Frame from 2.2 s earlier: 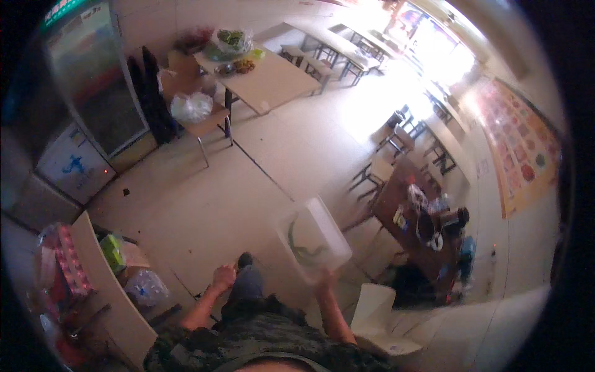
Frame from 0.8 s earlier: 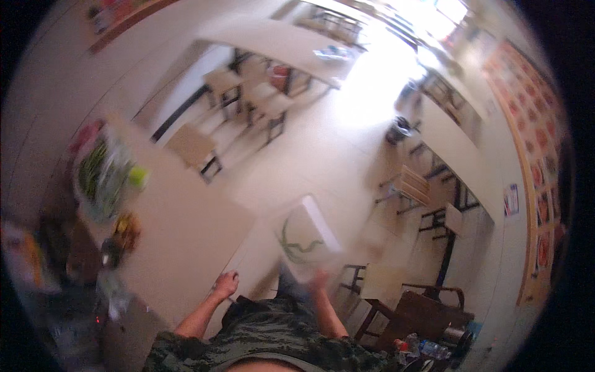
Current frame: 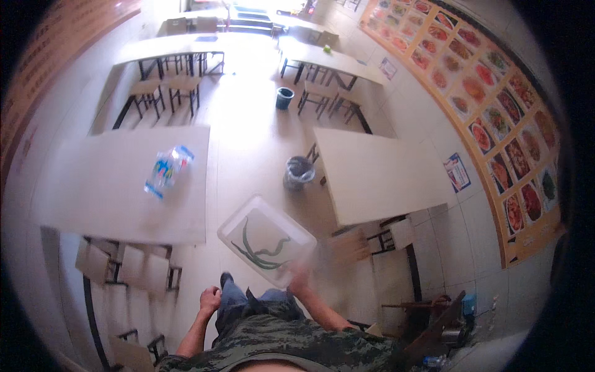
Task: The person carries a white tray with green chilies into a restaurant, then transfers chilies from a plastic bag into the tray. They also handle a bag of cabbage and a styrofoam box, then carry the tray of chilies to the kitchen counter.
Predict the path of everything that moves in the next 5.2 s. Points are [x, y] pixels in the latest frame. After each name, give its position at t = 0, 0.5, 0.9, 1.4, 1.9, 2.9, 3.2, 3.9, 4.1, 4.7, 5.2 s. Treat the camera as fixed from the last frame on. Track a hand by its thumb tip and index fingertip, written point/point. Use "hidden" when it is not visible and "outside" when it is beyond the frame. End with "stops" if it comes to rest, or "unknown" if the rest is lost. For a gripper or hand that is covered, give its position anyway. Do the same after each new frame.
white plastic tray: [267, 240] [273, 126] [270, 74] [273, 51] [260, 28] [263, 9] [264, 9] [266, 0] outside outside outside
left hand: [219, 292]/[220, 292] [233, 153]/[233, 155] [233, 103]/[233, 105] [237, 50]/[237, 52] [236, 50]/[236, 53] [248, 17]/[247, 18] [251, 11]/[251, 12] outside outside/[250, 0] outside outside
right hand: [289, 266]/[288, 262] [280, 146]/[279, 146] [283, 85]/[280, 85] [278, 57]/[278, 58] [268, 32]/[267, 33] [268, 11]/[269, 11] [267, 9]/[267, 10] [269, 1]/[268, 1] outside outside outside

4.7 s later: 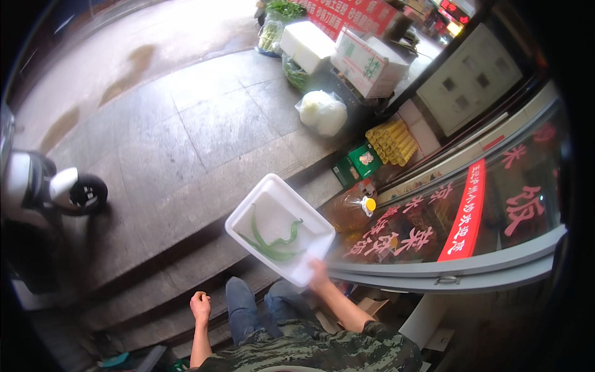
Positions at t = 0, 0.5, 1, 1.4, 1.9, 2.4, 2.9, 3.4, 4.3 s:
white plastic tray: [280, 229] [320, 162] [352, 109] [339, 90] [348, 88] [345, 119] [344, 86] [343, 91] [350, 93]
open white cardboard box: [368, 63] [368, 63] [368, 63] [368, 63] [368, 63] [370, 61] [362, 20] outside [248, 31]
left hand: [203, 295]/[206, 294] [216, 225]/[217, 227] [224, 152]/[224, 159] [224, 105]/[224, 110] [295, 36]/[292, 37] [355, 56]/[358, 55] [346, 6]/[348, 6] outside [241, 22]/[235, 21]
right hand: [309, 263]/[304, 259] [332, 198]/[333, 193] [364, 137]/[364, 135] [351, 104]/[352, 106] [343, 92]/[344, 97] [329, 110]/[332, 112] [322, 71]/[320, 71] [323, 78]/[323, 83] [338, 78]/[334, 88]

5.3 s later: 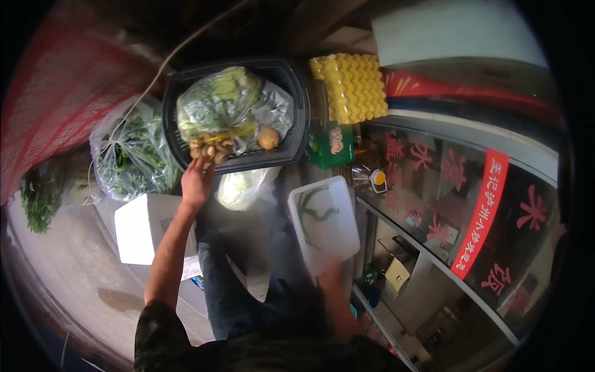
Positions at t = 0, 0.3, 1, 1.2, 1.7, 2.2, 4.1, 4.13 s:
white plastic tray: [324, 223] [331, 228] [306, 233] [310, 234] [345, 241] [345, 247] [296, 226] [295, 226]
plastic bag of green cabbage: [219, 102] [218, 100] [204, 123] [241, 138] [409, 131] [426, 147] [121, 133] [121, 133]
yellow net bag of ginger: [211, 147] [211, 147] [131, 171] [167, 190] [374, 155] [398, 183] [157, 184] [159, 181]
left hand: [213, 167]/[208, 159] [235, 131]/[236, 119] [161, 177]/[163, 177] [229, 217]/[231, 213] [398, 181]/[397, 176] [421, 192]/[422, 194] [144, 172]/[147, 172] [152, 172]/[155, 171]
right hand: [323, 264]/[323, 255] [343, 263]/[343, 258] [312, 273]/[311, 267] [315, 275]/[315, 268] [330, 276]/[333, 277] [329, 278]/[330, 268] [297, 268]/[296, 258] [298, 266]/[298, 257]

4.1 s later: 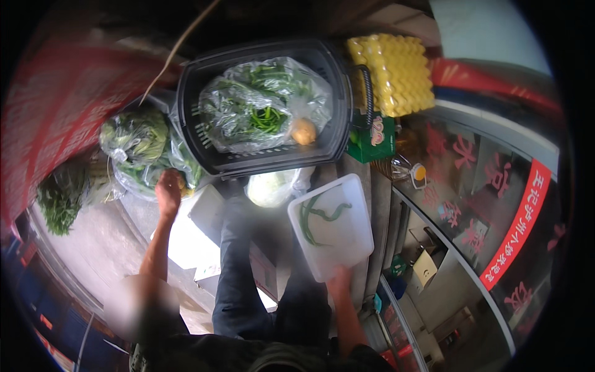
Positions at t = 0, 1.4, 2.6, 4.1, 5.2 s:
white plastic tray: [331, 227] [316, 207] [296, 174] [283, 192] [272, 189]
yellow net bag of ginger: [180, 184] [193, 171] stops
clear plastic bag of green chilies: [264, 104] [265, 102] [252, 98] [259, 103] [259, 103]
left hand: [173, 174]/[176, 172] [257, 125]/[258, 119] [168, 147]/[184, 133] [257, 99]/[255, 76] [262, 94]/[264, 82]
right hand: [331, 271]/[332, 261] [325, 250]/[327, 238] [329, 207]/[325, 199] [313, 221]/[313, 214] [300, 222]/[300, 219]

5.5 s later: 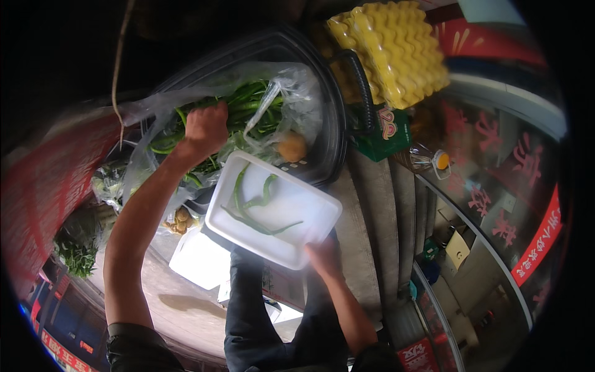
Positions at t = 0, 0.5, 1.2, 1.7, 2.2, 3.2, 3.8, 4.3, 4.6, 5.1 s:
white plastic tray: [272, 210] [273, 201] [320, 200] [336, 245] [300, 242] [295, 228] [297, 227] [294, 220] [298, 211] [285, 210]
handful of green chilies: [221, 116] [168, 233] [320, 209] [336, 255] [298, 251] [296, 236] [296, 234] [296, 222] [299, 218] [295, 214]
handful of green chilies: hidden hidden hidden hidden hidden hidden hidden [233, 121] [208, 148] [158, 298]
left hand: [216, 122]/[218, 113] [150, 238]/[135, 220] [281, 204]/[286, 194] [243, 146]/[250, 135] [232, 95]/[241, 86] [257, 103]/[256, 92] [256, 101]/[251, 92] [242, 117]/[244, 99] [206, 156]/[205, 126] [176, 296]/[121, 272]
right hand: [309, 244]/[307, 241] [310, 232]/[307, 218] [352, 236]/[350, 223] [367, 277]/[370, 264] [332, 276]/[335, 267] [323, 267]/[328, 254] [324, 264]/[330, 251] [322, 258]/[326, 245] [322, 255]/[324, 243] [324, 250]/[322, 233]

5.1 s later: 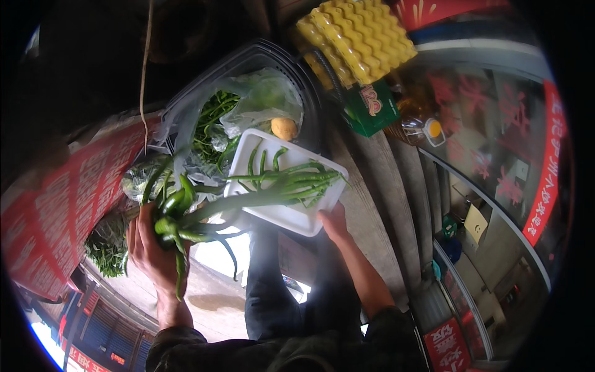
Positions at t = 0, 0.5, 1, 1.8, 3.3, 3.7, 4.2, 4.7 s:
white plastic tray: [284, 182] [301, 164] [332, 199] [322, 207] [296, 182] [290, 180] [289, 173] [294, 173]
handful of green chilies: [178, 219] [313, 174] [336, 210] [328, 217] [301, 189] [297, 186] [293, 179] [303, 171]
handful of green chilies: hidden hidden hidden hidden hidden hidden [209, 146] [230, 176]
left hand: [191, 219]/[157, 199] [329, 191]/[351, 166] [233, 148]/[239, 142] [235, 124]/[234, 120] [224, 124]/[224, 119] [230, 126]/[229, 122] [210, 145]/[208, 138] [228, 218]/[220, 202]
right hand: [321, 213]/[318, 199] [339, 192]/[347, 172] [362, 228]/[369, 216] [352, 233]/[354, 224] [323, 204]/[330, 192] [316, 200]/[325, 187] [322, 202]/[321, 195] [322, 194]/[322, 191]

